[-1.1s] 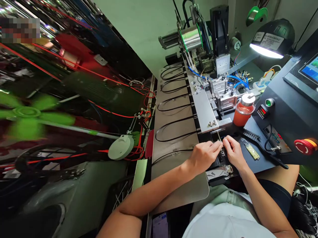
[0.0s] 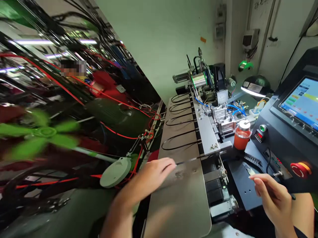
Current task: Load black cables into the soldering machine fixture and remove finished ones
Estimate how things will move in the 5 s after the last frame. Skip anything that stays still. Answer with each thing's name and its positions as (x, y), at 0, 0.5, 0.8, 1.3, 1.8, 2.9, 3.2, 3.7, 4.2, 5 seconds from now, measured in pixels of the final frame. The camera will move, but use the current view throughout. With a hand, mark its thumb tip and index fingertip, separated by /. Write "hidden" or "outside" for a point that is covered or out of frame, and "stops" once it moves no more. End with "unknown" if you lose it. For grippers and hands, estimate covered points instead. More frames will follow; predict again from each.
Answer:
black cable: (161, 167) (162, 170) (162, 171) (162, 174) (165, 173) (163, 174) (163, 175) (157, 174) (157, 177) (164, 156)
right hand: (254, 183)/(249, 181) (249, 175)/(244, 180) (250, 174)/(245, 179) (237, 180)/(233, 179) (232, 176)/(232, 181) (236, 167)/(235, 173) (226, 163)/(230, 171) (226, 162)/(228, 170) (231, 168)/(224, 166) unknown

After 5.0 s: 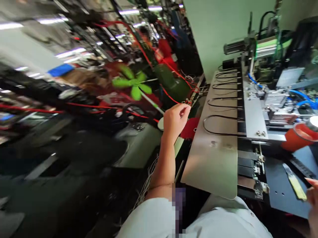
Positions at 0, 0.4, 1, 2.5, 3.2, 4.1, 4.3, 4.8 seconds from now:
black cable: hidden (177, 164) (183, 156) (198, 147) stops
left hand: (188, 109)/(190, 110) (184, 144)/(183, 142) (194, 117)/(196, 120) (256, 152)/(254, 158) (257, 152)/(255, 158) (254, 155)/(256, 155) (251, 153)/(248, 154) (251, 154)/(248, 154)

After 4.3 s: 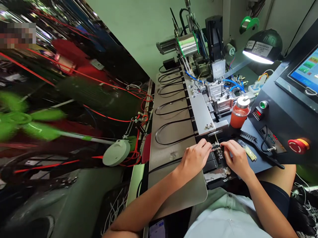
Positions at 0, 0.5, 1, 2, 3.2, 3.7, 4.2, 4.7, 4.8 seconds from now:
black cable: (149, 173) (148, 172) (148, 173) (148, 173) (149, 161) (151, 160) (153, 159) stops
left hand: (210, 149)/(209, 150) (211, 149)/(209, 150) (211, 149)/(209, 150) (211, 148)/(209, 150) (176, 147)/(177, 153) unknown
right hand: (226, 148)/(220, 148) (229, 148)/(222, 148) (229, 149)/(221, 148) (229, 148)/(222, 148) (249, 156)/(247, 150) (248, 153)/(243, 150) (244, 155)/(240, 151) (228, 154)/(226, 156) (227, 154)/(226, 158)

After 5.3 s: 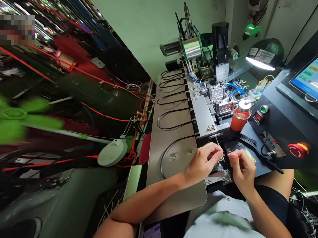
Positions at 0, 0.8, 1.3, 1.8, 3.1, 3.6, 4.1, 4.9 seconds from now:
black cable: (161, 164) (155, 157) (152, 158) (149, 158) (154, 139) stops
black cable: hidden hidden hidden hidden hidden (139, 204) (130, 195) (144, 169)
left hand: (224, 153)/(224, 158) (216, 147)/(216, 153) (216, 150)/(217, 149) (215, 153)/(220, 150) (181, 150)/(185, 145) (143, 172)/(141, 172) (149, 134)/(152, 136) (222, 160)/(224, 161)
right hand: (232, 155)/(229, 158) (228, 148)/(227, 154) (222, 144)/(224, 152) (222, 145)/(225, 152) unknown

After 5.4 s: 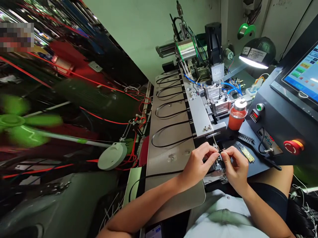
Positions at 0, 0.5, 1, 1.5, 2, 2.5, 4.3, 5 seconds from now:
black cable: (141, 178) (145, 179) (145, 178) (146, 178) (146, 175) (145, 176) (146, 156) (157, 163)
left hand: (219, 153)/(218, 159) (212, 148)/(213, 153) (213, 147)/(214, 152) (212, 151)/(217, 148) (208, 151)/(208, 151) (208, 151)/(207, 152) (191, 148)/(200, 147) (221, 155)/(222, 160)
right hand: (223, 154)/(222, 160) (232, 147)/(230, 152) (222, 145)/(223, 152) (219, 143)/(222, 151) (225, 147)/(220, 148) (226, 151)/(220, 152) (241, 151)/(237, 150) (228, 156)/(227, 159)

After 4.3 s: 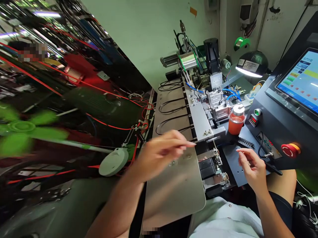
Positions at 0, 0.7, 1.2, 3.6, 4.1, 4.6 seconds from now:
black cable: (149, 159) (159, 167) (156, 164) (153, 165) (155, 146) (155, 146)
left hand: (191, 150)/(200, 150) (220, 158)/(222, 163) (213, 152)/(213, 160) (204, 159)/(204, 160) (140, 174)/(139, 174) (126, 157)/(131, 157)
right hand: (240, 155)/(237, 153) (227, 159)/(226, 162) (231, 154)/(230, 159) unknown

